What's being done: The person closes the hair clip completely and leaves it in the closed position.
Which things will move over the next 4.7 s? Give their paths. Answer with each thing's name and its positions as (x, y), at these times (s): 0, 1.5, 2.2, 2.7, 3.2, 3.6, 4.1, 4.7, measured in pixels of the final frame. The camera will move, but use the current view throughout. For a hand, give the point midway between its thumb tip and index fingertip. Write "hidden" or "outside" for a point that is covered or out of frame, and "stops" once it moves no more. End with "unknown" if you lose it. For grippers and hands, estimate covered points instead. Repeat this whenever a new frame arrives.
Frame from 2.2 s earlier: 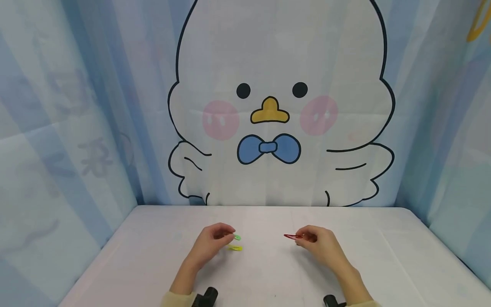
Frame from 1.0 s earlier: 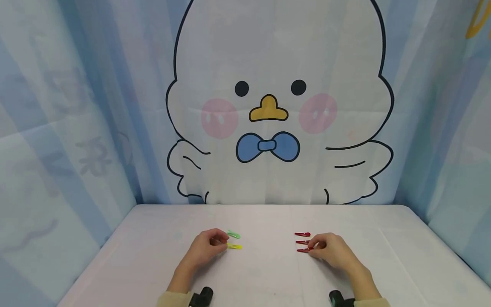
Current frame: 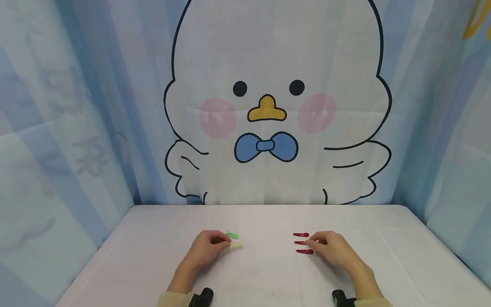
yellow snap hair clip: (235, 246) (258, 230) (267, 235) stops
left hand: (232, 242) (253, 227) (262, 231) stops
right hand: (308, 241) (280, 232) (274, 232) (275, 233) (273, 236) (273, 236) stops

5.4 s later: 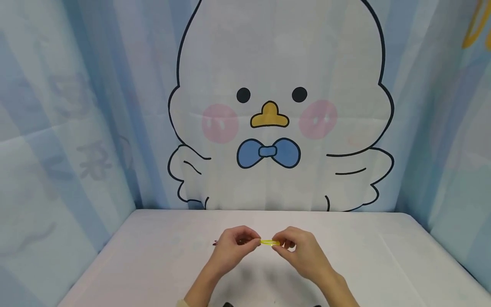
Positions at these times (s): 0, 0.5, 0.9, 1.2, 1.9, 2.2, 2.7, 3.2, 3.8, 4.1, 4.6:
yellow snap hair clip: (270, 242) (277, 238) (287, 237) (296, 238) (303, 249) (303, 257) (307, 265) stops
red snap hair clip: (216, 243) (216, 243) (216, 243) (216, 243) (216, 243) (216, 243) (216, 243) (220, 243) (221, 245) (223, 243) (229, 240)
left hand: (262, 238) (254, 234) (246, 229) (237, 227) (222, 230) (218, 235) (215, 239) (217, 242) (218, 245) (220, 244) (227, 240)
right hand: (274, 244) (283, 240) (291, 238) (299, 239) (306, 250) (307, 257) (312, 264) (311, 262) (309, 259) (309, 259) (307, 256)

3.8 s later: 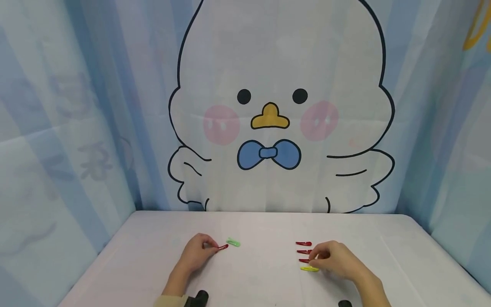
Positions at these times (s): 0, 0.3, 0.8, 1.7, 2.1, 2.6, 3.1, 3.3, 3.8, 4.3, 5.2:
red snap hair clip: (222, 247) (223, 245) (229, 242) (266, 243) (273, 249) (275, 244) (272, 243) (271, 243) (271, 241) (271, 242) (284, 234)
left hand: (218, 247) (220, 246) (227, 242) (261, 239) (268, 244) (270, 242) (267, 241) (267, 240) (266, 237) (264, 238) (242, 225)
right hand: (310, 261) (310, 261) (307, 258) (279, 242) (278, 246) (280, 242) (277, 240) (277, 241) (275, 239) (272, 244) (288, 236)

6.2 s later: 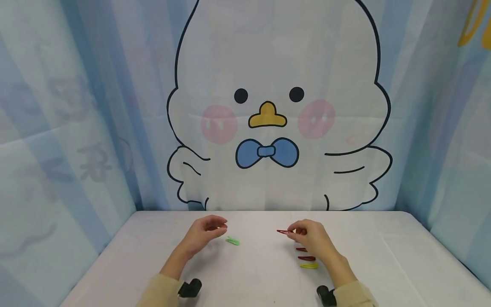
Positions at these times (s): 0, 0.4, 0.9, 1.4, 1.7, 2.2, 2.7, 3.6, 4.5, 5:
red snap hair clip: (285, 232) (284, 236) (282, 237) (284, 241) stops
green snap hair clip: (232, 241) (232, 241) (232, 241) (233, 242) (233, 241) (232, 241) (239, 234) (258, 237) stops
left hand: (228, 224) (228, 229) (232, 234) (231, 238) (231, 239) (230, 239) (237, 233) (255, 234) stops
right hand: (289, 233) (289, 236) (286, 238) (288, 241) (288, 237) (289, 232) (284, 230) (266, 235) stops

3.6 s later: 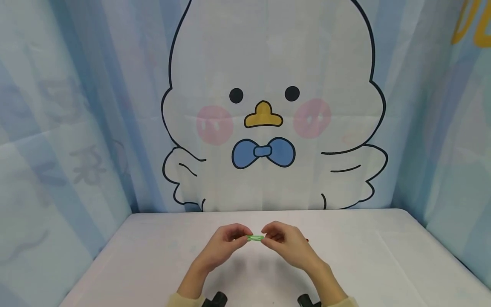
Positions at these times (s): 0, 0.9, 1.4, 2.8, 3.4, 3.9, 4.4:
green snap hair clip: (255, 238) (257, 233) (257, 235) (260, 235) (270, 232) (276, 238) (279, 240)
right hand: (263, 236) (263, 233) (263, 233) (264, 235) (274, 233) (279, 238) (283, 240)

